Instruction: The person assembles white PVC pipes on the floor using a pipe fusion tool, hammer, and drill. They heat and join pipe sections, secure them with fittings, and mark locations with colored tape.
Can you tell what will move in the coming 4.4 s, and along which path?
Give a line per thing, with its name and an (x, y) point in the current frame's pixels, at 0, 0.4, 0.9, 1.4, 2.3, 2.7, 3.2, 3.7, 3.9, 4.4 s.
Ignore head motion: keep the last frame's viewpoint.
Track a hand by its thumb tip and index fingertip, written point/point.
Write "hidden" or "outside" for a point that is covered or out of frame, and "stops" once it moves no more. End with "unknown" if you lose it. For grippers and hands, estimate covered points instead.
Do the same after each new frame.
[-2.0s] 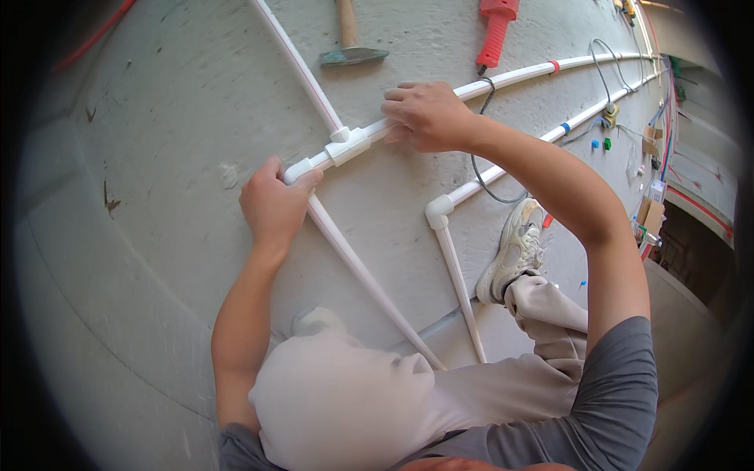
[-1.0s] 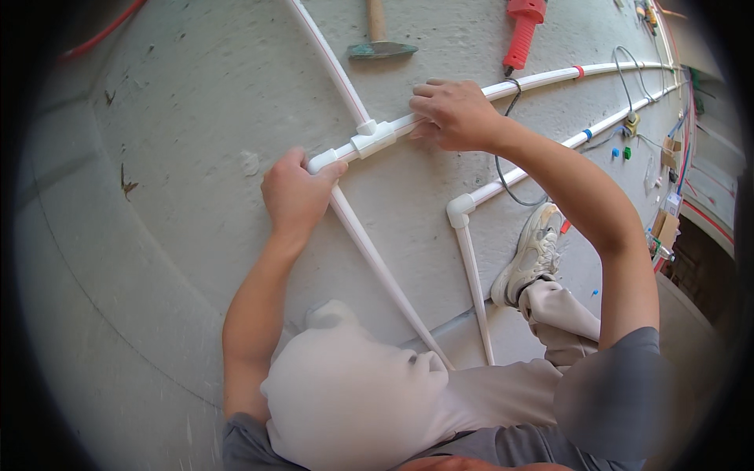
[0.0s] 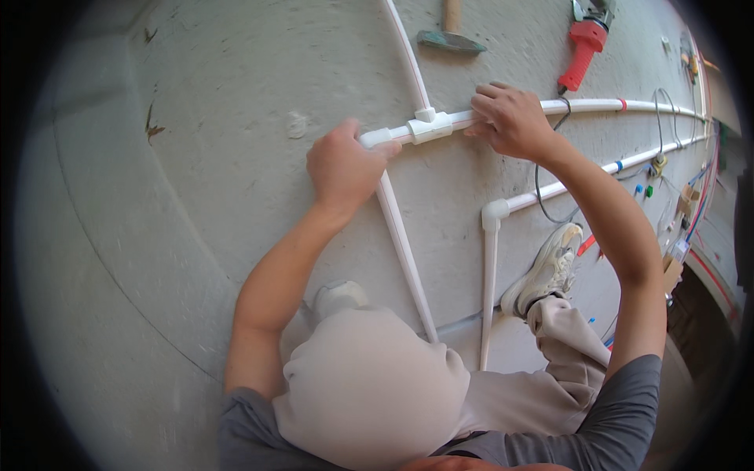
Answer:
left hand: (392, 147)/(355, 154) (377, 140)/(339, 152) (378, 136)/(342, 146) (397, 143)/(360, 151) (399, 174)/(367, 144) (389, 174)/(360, 146) (360, 151)/(341, 136) (263, 196)/(243, 184) (168, 252)/(152, 244) (365, 446)/(351, 453)
right hand: (475, 128)/(486, 115) (469, 124)/(478, 112) (465, 118)/(472, 106) (464, 128)/(475, 112) (437, 150)/(450, 117) (431, 148)/(443, 116) (486, 154)/(481, 121) (576, 230)/(575, 243) (577, 236)/(575, 246) (602, 169)/(600, 156)

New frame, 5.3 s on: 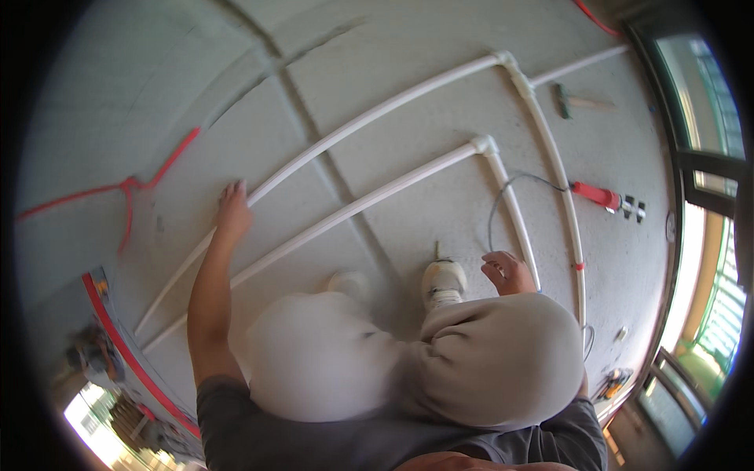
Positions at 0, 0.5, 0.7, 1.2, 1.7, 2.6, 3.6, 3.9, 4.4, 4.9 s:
hammer with wooden handle: (583, 102) (583, 102) (583, 102) (583, 102) (583, 102) (583, 102) (583, 102) (583, 102) (583, 102) (571, 79)
left hand: (243, 205)/(241, 182) (221, 235)/(218, 218) (217, 226)/(213, 213) (242, 284)/(238, 266) (233, 268)/(223, 257) (396, 254)/(384, 245) (557, 251)/(562, 248) (555, 247)/(560, 243) (552, 246)/(548, 235) (532, 62)/(533, 57)
right hand: (488, 269)/(488, 260) (458, 247)/(459, 236) (458, 252)/(459, 241) (502, 217)/(506, 211) (410, 284)/(409, 277) (480, 280)/(478, 274) (434, 372)/(445, 366) (458, 391)/(464, 387) (497, 396)/(496, 400) (505, 386)/(503, 386)

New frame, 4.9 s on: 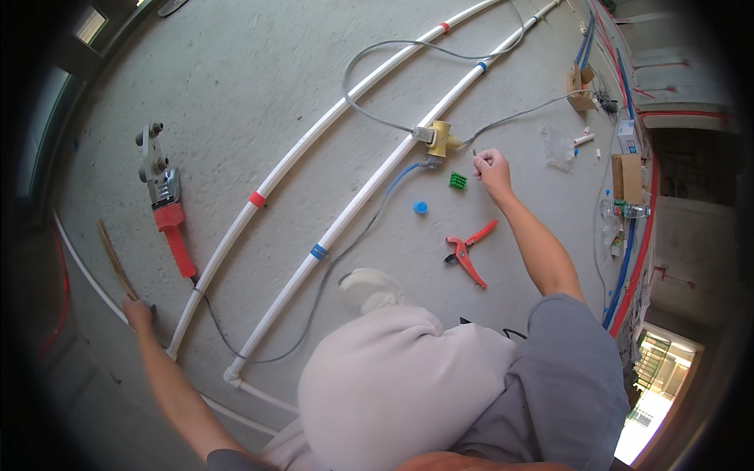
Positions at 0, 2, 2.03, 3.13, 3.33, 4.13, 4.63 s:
hammer with wooden handle: (120, 268) (349, 205) (348, 208) (308, 214) (305, 220) (316, 212) (323, 210)
small dark nail: (475, 153) (240, 224) (240, 223) (253, 205) (251, 205) (245, 203) (244, 208)
left hand: (138, 300)/(133, 295) (252, 222)/(249, 216) (248, 222)/(245, 216) (261, 204)/(261, 191) (261, 201)/(260, 190) (261, 200)/(263, 190) (259, 205)/(258, 197)
right hand: (474, 158)/(474, 157) (377, 229)/(376, 228) (375, 235)/(374, 239) (348, 246)/(347, 230) (342, 241)/(343, 228) (351, 240)/(347, 223) (351, 240)/(344, 223)

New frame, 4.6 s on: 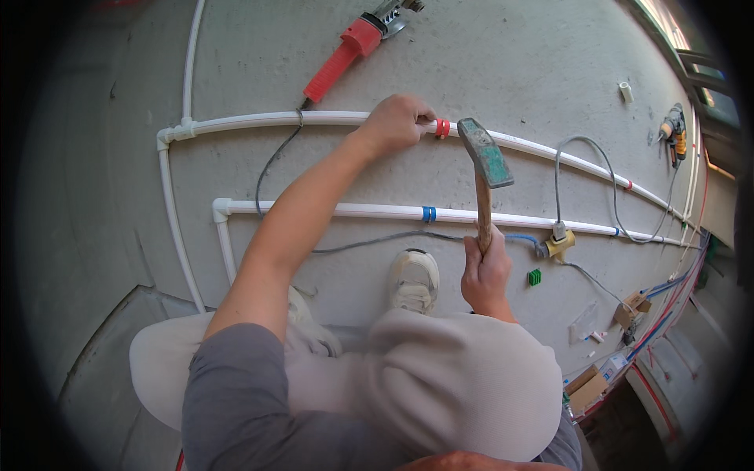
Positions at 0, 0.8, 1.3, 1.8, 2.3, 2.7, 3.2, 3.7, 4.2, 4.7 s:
hammer with wooden handle: (484, 203) (464, 183) (437, 213) (348, 271) (377, 267) (401, 271) (475, 258) (476, 248) (469, 242) (467, 267)
left hand: (426, 127)/(431, 121) (423, 130)/(425, 126) (342, 151)/(352, 150) (233, 233)/(221, 226) (241, 231)/(230, 224) (237, 235)/(220, 224) (322, 303)/(324, 296) (300, 269)/(303, 264) (266, 228)/(261, 227) (189, 168)/(182, 169)
right hand: (465, 239)/(475, 224) (463, 225)/(468, 223) (445, 247)/(452, 237) (384, 273)/(377, 263) (419, 277)/(411, 257) (431, 300)/(437, 280) (462, 316)/(472, 307) (467, 304)/(476, 295) (476, 248)/(480, 233) (330, 166)/(318, 150)

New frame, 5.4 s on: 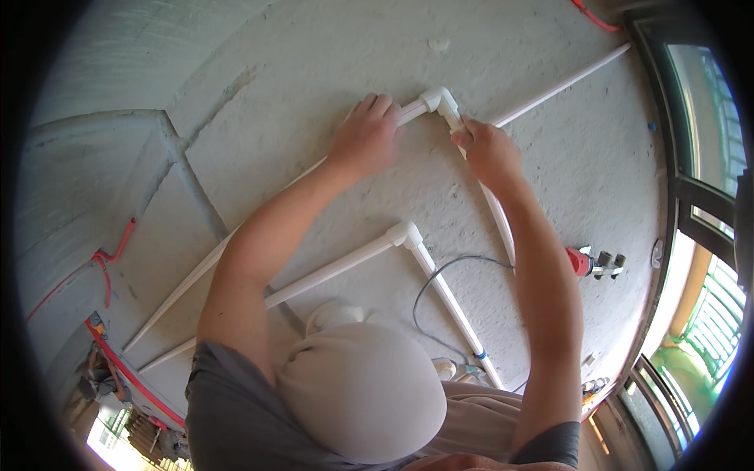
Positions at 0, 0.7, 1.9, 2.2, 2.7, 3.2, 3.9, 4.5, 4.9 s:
left hand: (396, 130)/(395, 116) (396, 127)/(393, 113) outside/(289, 464) outside outside outside outside outside outside
right hand: (455, 137)/(460, 126) (449, 114)/(464, 117) outside outside outside outside outside (594, 411)/(595, 406) (594, 385)/(600, 378)

